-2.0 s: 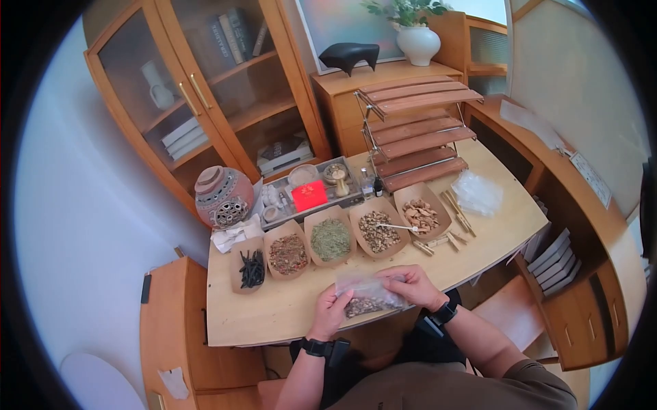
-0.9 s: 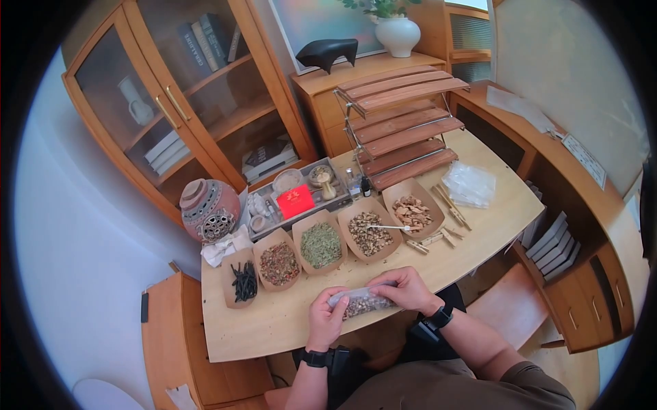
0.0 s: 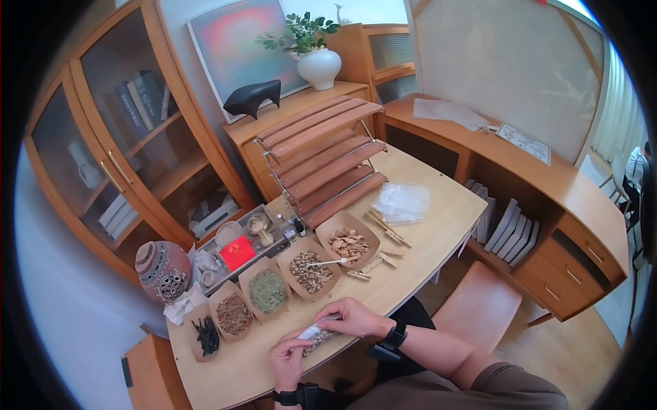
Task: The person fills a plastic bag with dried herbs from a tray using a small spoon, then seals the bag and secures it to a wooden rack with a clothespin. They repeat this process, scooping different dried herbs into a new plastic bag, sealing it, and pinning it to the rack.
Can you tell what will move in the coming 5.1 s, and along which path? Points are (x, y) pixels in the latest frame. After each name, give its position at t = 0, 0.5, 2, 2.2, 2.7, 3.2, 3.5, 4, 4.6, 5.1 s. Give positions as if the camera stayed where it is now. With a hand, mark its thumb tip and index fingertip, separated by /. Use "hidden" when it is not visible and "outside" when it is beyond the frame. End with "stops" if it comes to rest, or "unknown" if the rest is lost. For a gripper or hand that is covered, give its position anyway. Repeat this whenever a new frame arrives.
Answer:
clear plastic bag of dried herbs: (316, 336) (315, 333) (329, 320) (330, 321) (328, 325) (327, 328) (325, 330) (321, 330) (333, 324) (344, 270)
wooden clothespin: (358, 275) (358, 275) (359, 275) (360, 278) (333, 314) (328, 323) (328, 324) (327, 320) (329, 323) (351, 254)
left hand: (302, 344)/(309, 343) (308, 336)/(302, 328) (314, 328)/(313, 325) (315, 327)/(314, 325) (321, 328)/(321, 325) (322, 330)/(321, 325) (324, 330)/(323, 324) (321, 329)/(316, 325) (321, 329)/(318, 326) (311, 325)/(306, 317)
right hand: (319, 327)/(313, 322) (322, 325)/(316, 320) (364, 285)/(369, 277) (367, 286)/(369, 279) (336, 319)/(332, 308) (332, 324)/(330, 319) (332, 324)/(335, 321) (328, 324)/(323, 317) (345, 326)/(340, 319) (369, 264)/(364, 269)

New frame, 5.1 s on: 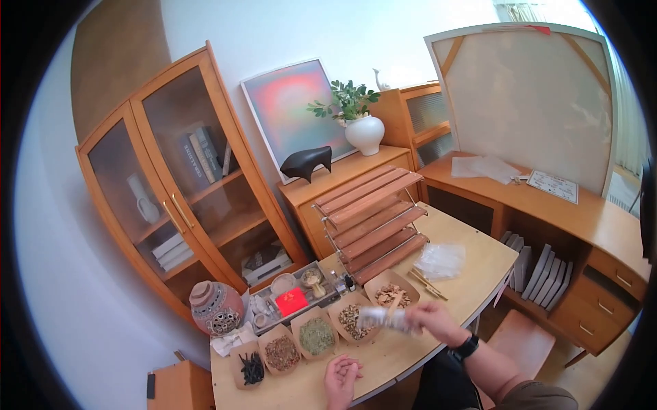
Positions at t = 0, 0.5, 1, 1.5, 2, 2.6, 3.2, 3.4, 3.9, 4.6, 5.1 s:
clear plastic bag of dried herbs: (387, 320) (358, 195) (348, 191) stops
wooden clothespin: (394, 305) (371, 191) (363, 188) stops
left hand: (354, 364)/(350, 357) (356, 364)/(355, 360) (358, 365)/(357, 360) (361, 366)/(360, 361) (363, 367)/(361, 363) (363, 367)/(361, 363) (366, 370)/(364, 367) stops
right hand: (408, 313)/(404, 318) (365, 202)/(359, 204) (373, 343)/(372, 340) (387, 350)/(386, 351) (390, 348)/(389, 349) (389, 352)/(388, 352) (389, 349)/(390, 351) (389, 350)/(389, 351) (383, 355)/(382, 352) (396, 351)/(394, 350) (449, 269)/(450, 251)

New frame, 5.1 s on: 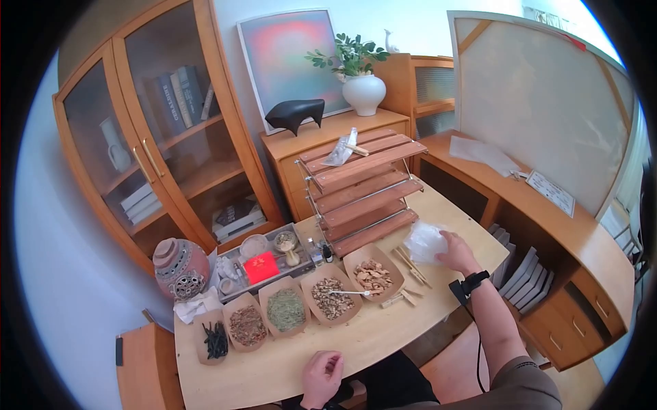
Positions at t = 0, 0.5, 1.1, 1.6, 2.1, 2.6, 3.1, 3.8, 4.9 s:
empty clear plastic bag: (428, 242) (438, 239) (331, 341) (339, 352) (348, 368) (347, 383) stops
left hand: (341, 359)/(339, 356) (341, 360)/(338, 357) (327, 358)/(327, 351) (333, 359)/(333, 355) (336, 362)/(333, 366) (341, 365)/(332, 372) (347, 366)/(338, 367) (341, 364)/(340, 359) (348, 368)/(344, 361)
right hand: (438, 254)/(441, 235) (452, 233)/(452, 232) (354, 346)/(348, 345) (351, 345)/(344, 341) (350, 351)/(341, 341) (352, 364)/(350, 360) (350, 375)/(345, 369) stops

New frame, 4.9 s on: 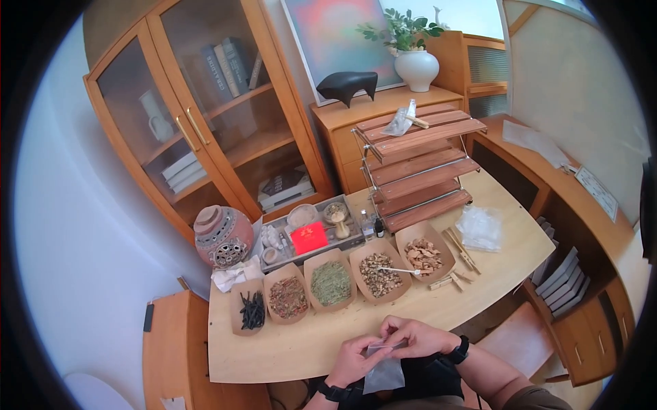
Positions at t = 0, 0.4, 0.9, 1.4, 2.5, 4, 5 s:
empty clear plastic bag: (384, 370) (384, 370) (383, 343) (378, 354) (381, 360) (377, 361) (382, 353)
left hand: (387, 351)/(384, 342) (390, 351)/(385, 343) (375, 342)/(376, 337) (376, 346)/(377, 333) (386, 346)/(386, 335) (380, 345)/(382, 339) (375, 332)/(376, 336)
right hand: (390, 356)/(381, 351) (386, 358)/(377, 352) (393, 336)/(386, 335) (393, 345)/(388, 342) (387, 343)/(383, 340) (383, 354)/(375, 347) (402, 338)/(401, 333)

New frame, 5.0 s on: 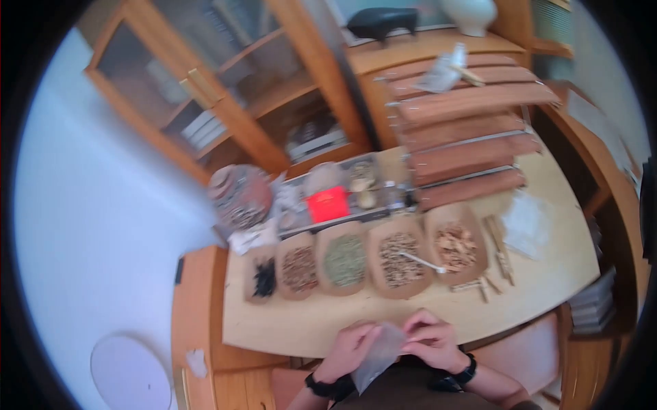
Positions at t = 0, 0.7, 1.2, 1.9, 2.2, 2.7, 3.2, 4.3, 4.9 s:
empty clear plastic bag: (377, 358) (339, 360) (303, 348) (318, 332) (322, 320) (323, 326) (324, 324) (324, 346) (319, 341)
left hand: (377, 331)/(379, 332) (339, 334)/(344, 331) (299, 339)/(302, 337) (317, 335)/(307, 317) (311, 328)/(299, 301) (305, 323)/(300, 305) (307, 328)/(301, 313) (310, 348)/(303, 346) (297, 339)/(296, 337)
right hand: (401, 350)/(401, 344) (355, 373)/(348, 365) (315, 363)/(313, 358) (332, 340)/(337, 336) (333, 336)/(334, 332) (333, 349)/(325, 312) (346, 344)/(333, 306) (337, 357)/(320, 340) (343, 354)/(317, 337)

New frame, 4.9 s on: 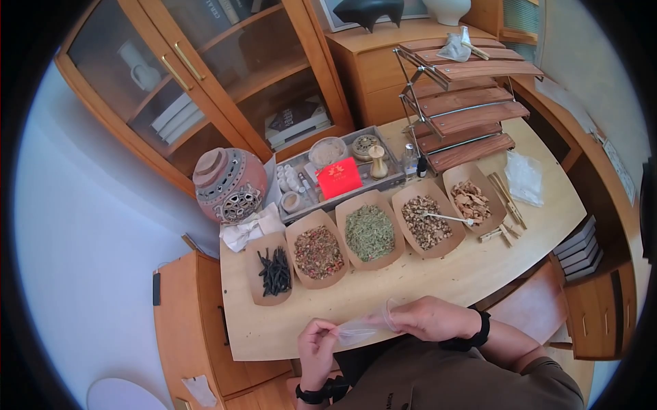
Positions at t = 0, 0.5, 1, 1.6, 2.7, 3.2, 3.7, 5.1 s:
empty clear plastic bag: (365, 326) (373, 325) (369, 321) (356, 316) (366, 310) (381, 315) (385, 307) (380, 307)
left hand: (336, 332)/(334, 330) (384, 340)/(371, 298) (383, 332)/(368, 301) (358, 316)/(354, 307) (351, 313)/(355, 305) (367, 315)/(361, 300) (342, 313)/(341, 298) (345, 312)/(342, 308)
right hand: (398, 331)/(369, 319) (394, 341)/(377, 338) (397, 335)/(386, 322) (417, 292)/(413, 289) (403, 305)/(395, 295) (394, 308)/(386, 297) (403, 288)/(393, 286) (394, 294)/(386, 286)

